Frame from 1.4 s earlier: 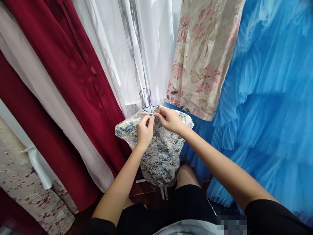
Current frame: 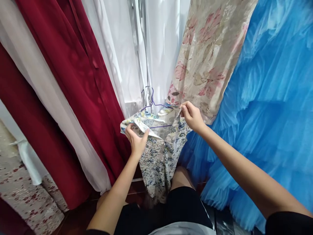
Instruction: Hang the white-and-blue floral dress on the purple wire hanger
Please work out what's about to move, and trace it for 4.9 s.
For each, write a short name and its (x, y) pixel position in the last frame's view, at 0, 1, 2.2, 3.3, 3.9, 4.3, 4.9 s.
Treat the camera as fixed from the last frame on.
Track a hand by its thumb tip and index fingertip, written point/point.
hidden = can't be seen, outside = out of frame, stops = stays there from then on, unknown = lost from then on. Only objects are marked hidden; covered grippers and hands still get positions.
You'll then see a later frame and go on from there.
white-and-blue floral dress: (159, 153) (163, 147) (154, 171) (160, 172) (146, 162) (138, 155) (146, 152)
left hand: (149, 131)/(137, 124) (132, 131)/(133, 127) (151, 147)/(154, 143) (133, 152)/(129, 159) (113, 138)/(113, 140) (120, 111)/(123, 114) (132, 112)/(135, 111)
right hand: (182, 105)/(180, 110) (192, 105)/(191, 108) (157, 139)/(149, 149) (180, 154)/(177, 154) (160, 136)/(158, 125) (152, 133)/(153, 134) (175, 129)/(179, 118)

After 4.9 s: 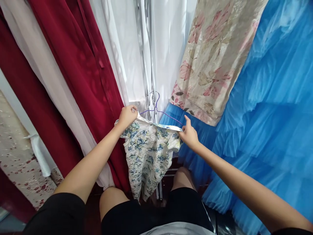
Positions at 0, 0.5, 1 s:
white-and-blue floral dress: (148, 151) (169, 151) (162, 151)
left hand: (136, 112)/(138, 111) (132, 116)/(130, 122) (127, 125)/(126, 123)
right hand: (177, 130)/(182, 119) (189, 119)/(188, 126) unknown

